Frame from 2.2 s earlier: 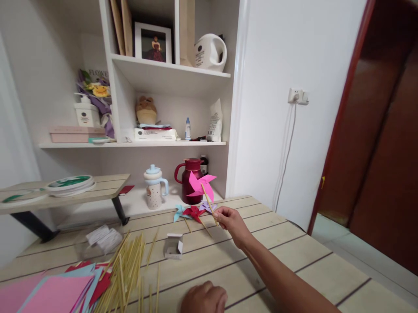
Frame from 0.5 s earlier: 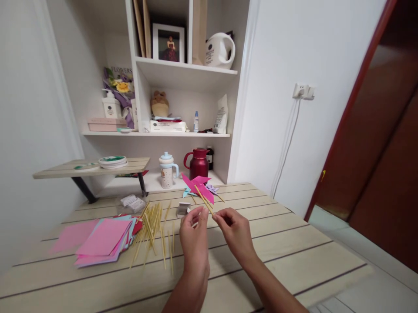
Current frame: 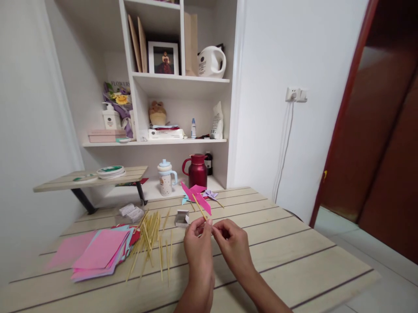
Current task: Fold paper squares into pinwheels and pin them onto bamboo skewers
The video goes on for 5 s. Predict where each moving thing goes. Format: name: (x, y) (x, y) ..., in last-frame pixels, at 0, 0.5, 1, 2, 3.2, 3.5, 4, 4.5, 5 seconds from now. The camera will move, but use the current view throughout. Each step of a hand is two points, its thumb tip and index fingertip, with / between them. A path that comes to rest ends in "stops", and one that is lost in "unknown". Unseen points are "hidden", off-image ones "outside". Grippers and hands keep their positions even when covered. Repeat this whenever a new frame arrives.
bright pink paper pinwheel: (195, 197) (192, 196) (199, 203) (217, 226) (222, 233) (221, 228) (211, 212) (213, 212) (207, 209)
bamboo skewer: (201, 210) (200, 221) (198, 230) (200, 224) (204, 227) (203, 226) (192, 221) (201, 225) (196, 225)
left hand: (209, 218)/(205, 218) (205, 216)/(205, 217) (200, 224)/(202, 227) (179, 226)/(189, 220) (187, 227)/(192, 222) (189, 230)/(197, 225) (192, 223)/(193, 217) (203, 229)/(206, 228) (199, 227)/(202, 227)
right hand: (212, 226)/(214, 236) (210, 232)/(211, 220) (212, 189)/(212, 182) (211, 222)/(220, 207) (210, 225)/(211, 225) (210, 221)/(212, 221) (205, 214)/(211, 215) (206, 215)/(211, 215) (206, 217)/(213, 191)

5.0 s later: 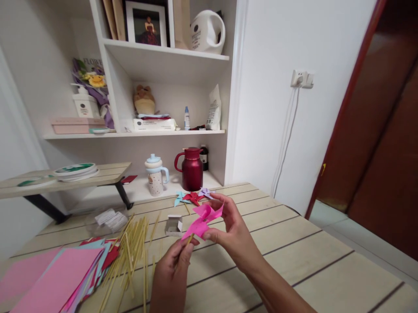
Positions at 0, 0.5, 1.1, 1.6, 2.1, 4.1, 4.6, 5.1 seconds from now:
bright pink paper pinwheel: (203, 220) (216, 234) (215, 239) (210, 240) (209, 245) (225, 246) (227, 245) (214, 245)
bamboo skewer: (189, 241) (198, 239) (198, 239) (185, 230) (183, 227) hidden hidden (194, 230)
left hand: (193, 245)/(197, 243) (181, 253)/(190, 242) (179, 255)/(190, 242) (183, 241)/(191, 242) (185, 239)/(194, 246) unknown
right hand: (202, 232)/(211, 196) (216, 226)/(221, 223) (217, 230)/(217, 235) (215, 232)/(216, 237) (214, 235)/(214, 240) (226, 234)/(225, 239) (224, 234)/(227, 240) (217, 237)/(219, 241)

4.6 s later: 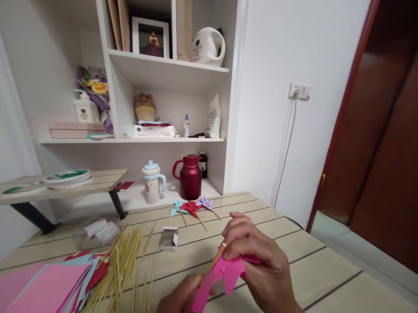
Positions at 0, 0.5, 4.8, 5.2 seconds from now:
bright pink paper pinwheel: (227, 269) (212, 267) stops
right hand: (224, 255)/(226, 262) (215, 257)/(217, 262) (214, 257)/(215, 261) (215, 255)/(215, 258)

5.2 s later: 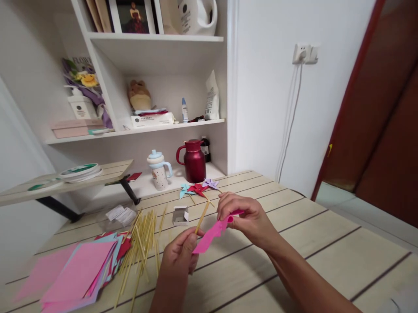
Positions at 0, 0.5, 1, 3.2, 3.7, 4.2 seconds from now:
bright pink paper pinwheel: (217, 230) (228, 229) (229, 230) (240, 233) (241, 229) hidden
bamboo skewer: (201, 220) (212, 227) (217, 230) hidden hidden hidden
left hand: (198, 231)/(204, 236) (205, 238)/(211, 240) (208, 240)/(214, 239) unknown
right hand: (220, 221)/(221, 224) (222, 224)/(228, 222) (222, 224)/(227, 221) (223, 225)/(228, 221) (225, 220)/(227, 217) (231, 212)/(230, 178)

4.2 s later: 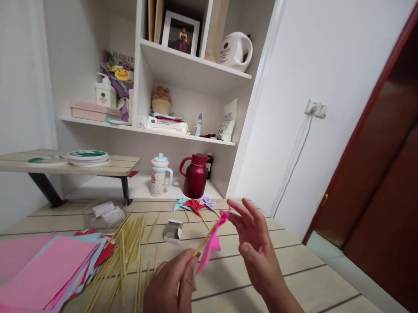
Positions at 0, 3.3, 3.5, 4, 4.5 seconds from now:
right hand: (245, 242)/(245, 203) (237, 218)/(239, 217) (238, 222)/(238, 223) (224, 238)/(222, 239) (199, 251)/(198, 253)

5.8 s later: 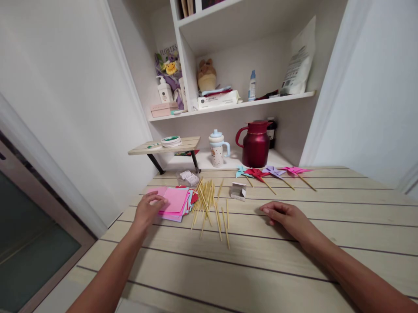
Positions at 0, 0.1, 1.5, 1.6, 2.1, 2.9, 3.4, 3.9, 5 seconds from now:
light pink paper square: (172, 199) (170, 199) (173, 192) (185, 174) (286, 201) (272, 220) (269, 210) (256, 203) (254, 199)
left hand: (165, 198)/(164, 202) (163, 195)/(163, 199) (169, 173)/(170, 174) (192, 176)/(193, 177) (283, 225)/(290, 220) (265, 207)/(262, 216) (264, 204)/(268, 206) (256, 201)/(259, 203) (251, 196)/(253, 189)
right hand: (262, 210)/(260, 212) (262, 211)/(259, 213) (260, 208)/(254, 211) (266, 203)/(250, 204) (287, 197)/(285, 189) (269, 222)/(262, 196) (280, 196)/(279, 202) (287, 189)/(279, 181) (264, 214)/(262, 212)

